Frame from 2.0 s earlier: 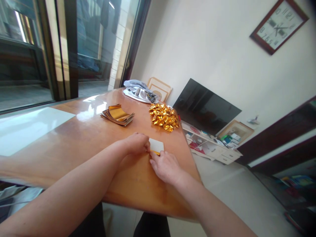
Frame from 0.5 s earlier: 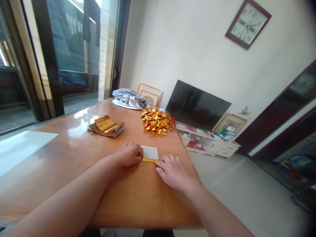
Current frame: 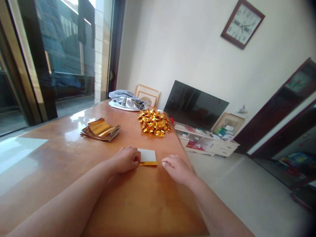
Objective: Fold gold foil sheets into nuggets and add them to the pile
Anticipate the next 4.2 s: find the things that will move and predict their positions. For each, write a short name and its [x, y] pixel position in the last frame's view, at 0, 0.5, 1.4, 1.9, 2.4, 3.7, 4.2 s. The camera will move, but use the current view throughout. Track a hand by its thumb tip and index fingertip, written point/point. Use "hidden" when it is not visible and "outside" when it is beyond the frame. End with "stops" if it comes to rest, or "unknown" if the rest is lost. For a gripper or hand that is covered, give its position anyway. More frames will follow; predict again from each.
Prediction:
gold foil sheet with white back: [148, 157] [147, 158] [149, 153] [146, 166] [145, 173] [146, 169] [147, 167]
left hand: [136, 163]/[139, 164] [138, 157]/[140, 157] [147, 155]/[149, 153] [148, 155]/[149, 153] [143, 161]/[147, 155] [149, 168]/[136, 176] [147, 163]/[140, 170]
right hand: [164, 163]/[161, 167] [157, 166]/[153, 162] [157, 155]/[156, 150] [160, 169]/[150, 159] [158, 180]/[149, 167] [154, 176]/[154, 178] [155, 167]/[156, 161]

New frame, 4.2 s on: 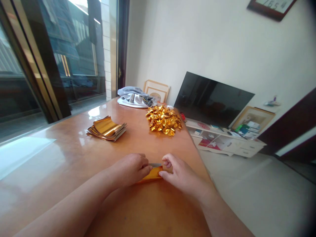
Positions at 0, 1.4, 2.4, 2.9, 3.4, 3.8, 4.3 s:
left hand: [153, 168]/[146, 175] [144, 169]/[146, 172] [140, 169]/[143, 169] [138, 168]/[142, 170] [137, 172]/[142, 169] [137, 168]/[142, 170] [141, 169]/[142, 171]
right hand: [163, 173]/[164, 165] [151, 204]/[152, 178] [151, 202]/[153, 175] stops

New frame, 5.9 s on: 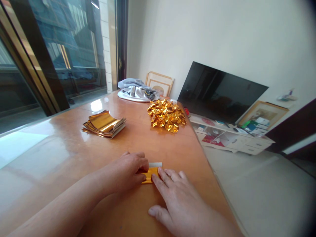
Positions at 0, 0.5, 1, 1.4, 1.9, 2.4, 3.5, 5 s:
left hand: [144, 175]/[144, 177] [144, 178]/[144, 175] [144, 179]/[144, 175] [144, 180]/[145, 175] [140, 179]/[144, 176] [138, 175]/[146, 175] [137, 172]/[145, 176] [136, 169]/[142, 170]
right hand: [151, 210]/[152, 176] [153, 213]/[153, 175] [164, 210]/[161, 180] [166, 189]/[157, 182] [160, 192]/[155, 193] [152, 196]/[144, 190] [167, 173]/[162, 176] [154, 184]/[151, 184]

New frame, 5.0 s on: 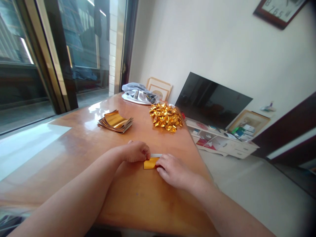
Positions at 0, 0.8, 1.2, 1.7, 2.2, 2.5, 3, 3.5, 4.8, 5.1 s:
gold foil sheet with white back: [152, 162] [153, 161] [153, 161] [155, 164] [155, 160] [151, 154] [152, 147] [152, 150] stops
left hand: [144, 159]/[148, 160] [145, 158]/[149, 154] [145, 158]/[148, 155] [144, 160]/[146, 159] [148, 158]/[148, 159] [148, 154]/[146, 151] [149, 150]/[146, 144] [147, 154]/[146, 152] [141, 159]/[145, 160] [140, 159]/[144, 161]
right hand: [159, 168]/[156, 169] [160, 160]/[159, 153] [161, 162]/[161, 159] [162, 162]/[161, 159] [163, 157]/[159, 152] [162, 154]/[158, 152] [153, 162]/[152, 151] [152, 162]/[149, 162] [153, 159]/[152, 161] [152, 156]/[152, 159]

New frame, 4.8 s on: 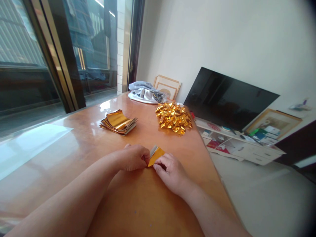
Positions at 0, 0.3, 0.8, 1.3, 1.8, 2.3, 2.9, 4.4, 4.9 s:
left hand: [144, 165]/[148, 167] [142, 165]/[147, 168] [146, 160]/[143, 166] [148, 161]/[142, 166] [146, 160]/[142, 166] [146, 160]/[142, 166] [147, 161]/[145, 162] [150, 160]/[151, 161] [148, 162]/[151, 161]
right hand: [157, 166]/[156, 168] [155, 163]/[156, 166] [154, 161]/[158, 164] [156, 160]/[158, 163] [157, 159]/[159, 163] [156, 159]/[158, 162] [156, 159]/[159, 162] [166, 159]/[166, 159] [162, 161]/[161, 162]

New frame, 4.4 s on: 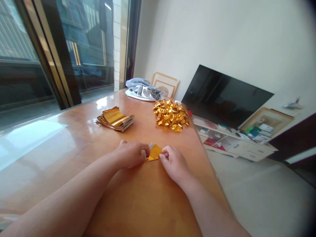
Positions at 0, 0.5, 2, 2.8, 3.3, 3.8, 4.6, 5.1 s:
gold foil sheet with white back: [154, 152] [153, 152] [153, 151] [154, 152] [153, 152] [154, 156] [161, 161] [162, 162]
left hand: [147, 157]/[148, 157] [145, 158]/[147, 157] [149, 159]/[148, 157] [146, 158]/[148, 154] [145, 158]/[143, 153] [146, 158]/[146, 156] [151, 160]/[155, 165] [156, 170]/[157, 166]
right hand: [162, 155]/[162, 155] [158, 158]/[158, 159] [153, 158]/[159, 155] [162, 155]/[162, 153] [163, 152]/[163, 145] [158, 153]/[158, 135] [163, 156]/[166, 151] [166, 158]/[169, 153]

